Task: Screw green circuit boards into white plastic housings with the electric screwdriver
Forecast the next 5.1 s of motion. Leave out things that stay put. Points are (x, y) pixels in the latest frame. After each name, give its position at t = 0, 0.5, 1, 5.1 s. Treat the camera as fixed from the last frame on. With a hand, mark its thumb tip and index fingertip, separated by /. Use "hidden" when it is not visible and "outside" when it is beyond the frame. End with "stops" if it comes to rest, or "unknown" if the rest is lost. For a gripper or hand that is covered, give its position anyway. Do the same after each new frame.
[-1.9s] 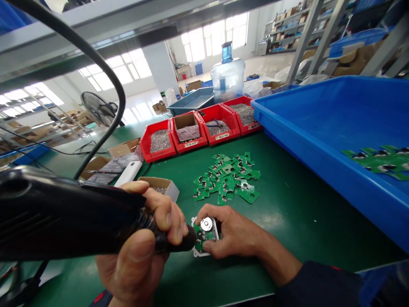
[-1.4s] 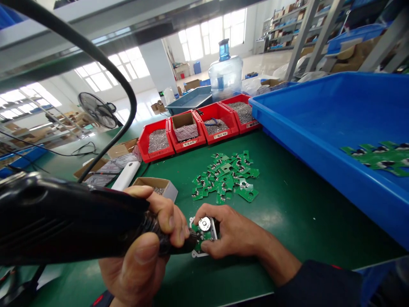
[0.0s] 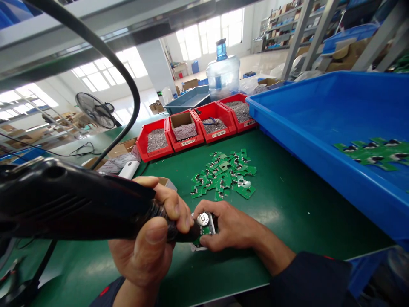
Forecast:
black electric screwdriver: (89, 205) (101, 207) (87, 201) (118, 238)
left hand: (161, 216)/(157, 181) (186, 230)/(184, 189) (173, 215)/(166, 179) (209, 248)/(190, 218)

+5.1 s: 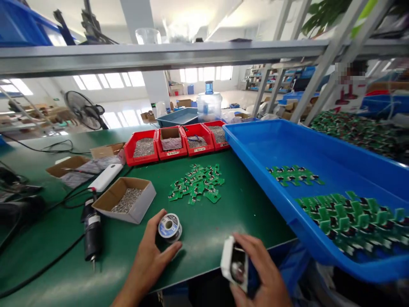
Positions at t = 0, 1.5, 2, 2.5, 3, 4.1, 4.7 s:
green circuit board: (213, 196) (213, 196) (215, 199) (184, 212) (154, 216) (170, 224) (170, 224)
left hand: (176, 238)/(164, 214) (158, 220)/(165, 208) (170, 238)/(169, 208) (165, 229)/(165, 222) (150, 223)/(152, 226) (164, 226)/(165, 225) (143, 195)/(140, 194)

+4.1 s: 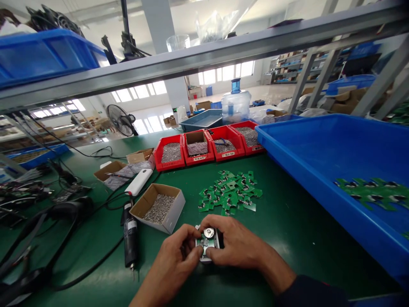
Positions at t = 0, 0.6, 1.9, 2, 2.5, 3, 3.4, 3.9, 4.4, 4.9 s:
left hand: (201, 247)/(202, 245) (173, 203)/(169, 202) (167, 196)/(173, 198) (167, 194)/(173, 195) (184, 227)/(188, 233) (193, 240)/(195, 250) (190, 234)/(193, 237) (190, 237)/(191, 244) (196, 244)/(200, 249) (182, 233)/(190, 215)

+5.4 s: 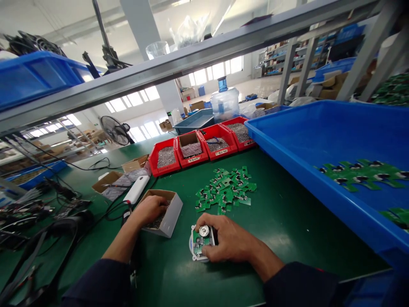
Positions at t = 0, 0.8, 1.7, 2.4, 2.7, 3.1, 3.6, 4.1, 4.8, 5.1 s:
left hand: (167, 207)/(170, 208) (181, 226)/(180, 228) (173, 227)/(177, 219) (166, 202)/(168, 206) (165, 200)/(169, 200) (200, 241)/(204, 248) (199, 241)/(197, 254) (198, 244)/(200, 253) (167, 209)/(169, 212) (165, 203)/(168, 204)

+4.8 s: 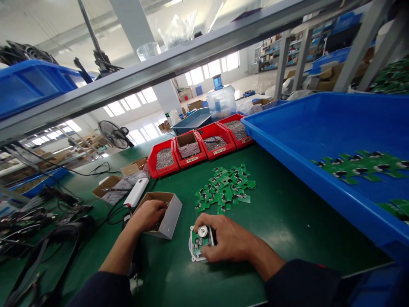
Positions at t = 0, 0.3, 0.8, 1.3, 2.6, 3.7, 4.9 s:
black electric screwdriver: (132, 264) (132, 264) (132, 264) (132, 264) (132, 264) (86, 211) (120, 211)
left hand: (167, 210)/(169, 213) (165, 205)/(168, 206) (165, 202)/(165, 203) (195, 238)/(194, 246) (169, 230)/(171, 231) (130, 214)/(113, 186) (166, 219)/(156, 190)

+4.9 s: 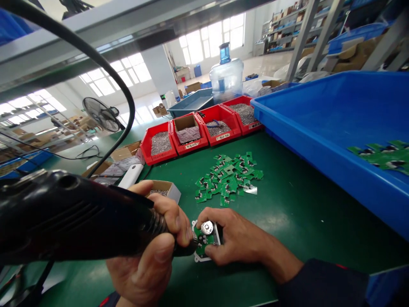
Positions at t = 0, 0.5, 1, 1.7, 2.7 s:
black electric screwdriver: (86, 222) (91, 222) (86, 221) (106, 213) (112, 208)
left hand: (167, 233)/(150, 183) (181, 236)/(167, 193) (162, 231)/(155, 186) (170, 232)/(171, 190) (195, 227)/(176, 185)

